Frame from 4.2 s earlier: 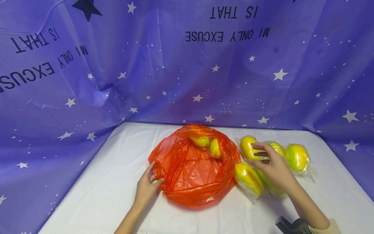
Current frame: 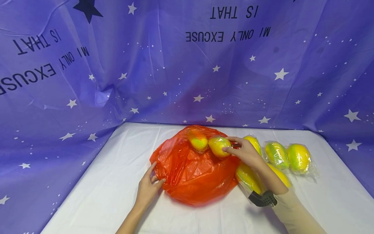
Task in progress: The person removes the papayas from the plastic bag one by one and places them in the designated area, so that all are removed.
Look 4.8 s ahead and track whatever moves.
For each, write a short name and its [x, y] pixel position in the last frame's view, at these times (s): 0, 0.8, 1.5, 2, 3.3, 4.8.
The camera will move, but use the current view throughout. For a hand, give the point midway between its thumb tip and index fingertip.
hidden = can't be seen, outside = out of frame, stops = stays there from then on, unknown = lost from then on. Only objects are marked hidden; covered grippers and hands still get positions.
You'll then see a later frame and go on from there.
plastic-wrapped yellow papaya: [220, 146] [229, 143] [241, 147] [252, 151] [291, 160] [304, 178]
right hand: [224, 144] [237, 142] [250, 146] [263, 152] [304, 162] [316, 181]

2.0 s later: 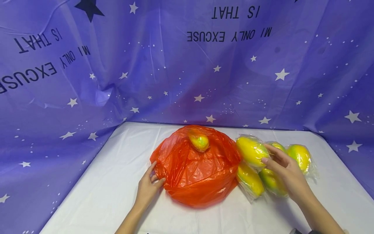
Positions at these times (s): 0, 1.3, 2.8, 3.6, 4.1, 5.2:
plastic-wrapped yellow papaya: [253, 151] [292, 160] [304, 179] [304, 183] stops
right hand: [264, 152] [304, 163] [316, 182] [314, 186] [311, 186] [308, 180]

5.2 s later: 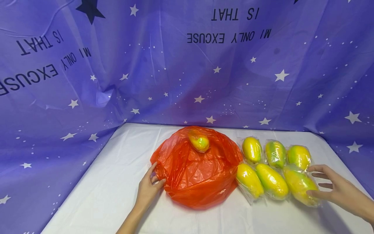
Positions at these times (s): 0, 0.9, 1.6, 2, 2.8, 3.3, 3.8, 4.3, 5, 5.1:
right hand: [309, 181] [274, 156] [238, 146] [223, 143] [203, 140] [201, 139] [199, 139] stops

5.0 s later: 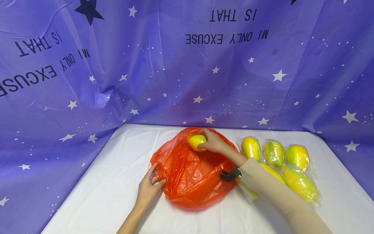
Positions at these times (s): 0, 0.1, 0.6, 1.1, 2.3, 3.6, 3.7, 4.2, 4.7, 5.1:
plastic-wrapped yellow papaya: [197, 142] [197, 142] [199, 146] [204, 147] [224, 146] [256, 152] [259, 153] [271, 156] [282, 157] [295, 160]
right hand: [197, 140] [197, 141] [200, 144] [206, 146] [228, 145] [264, 150] [266, 151] [279, 155] [291, 156] [304, 160]

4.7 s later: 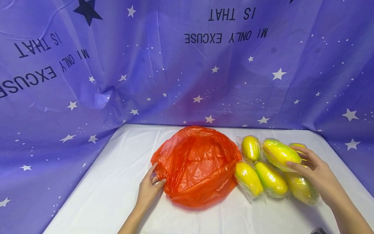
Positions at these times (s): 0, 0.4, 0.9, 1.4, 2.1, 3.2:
plastic-wrapped yellow papaya: [282, 155] [296, 158] [314, 161] [330, 169] [336, 178] [328, 184]
right hand: [291, 155] [304, 158] [323, 162] [340, 167] [346, 179] [333, 184]

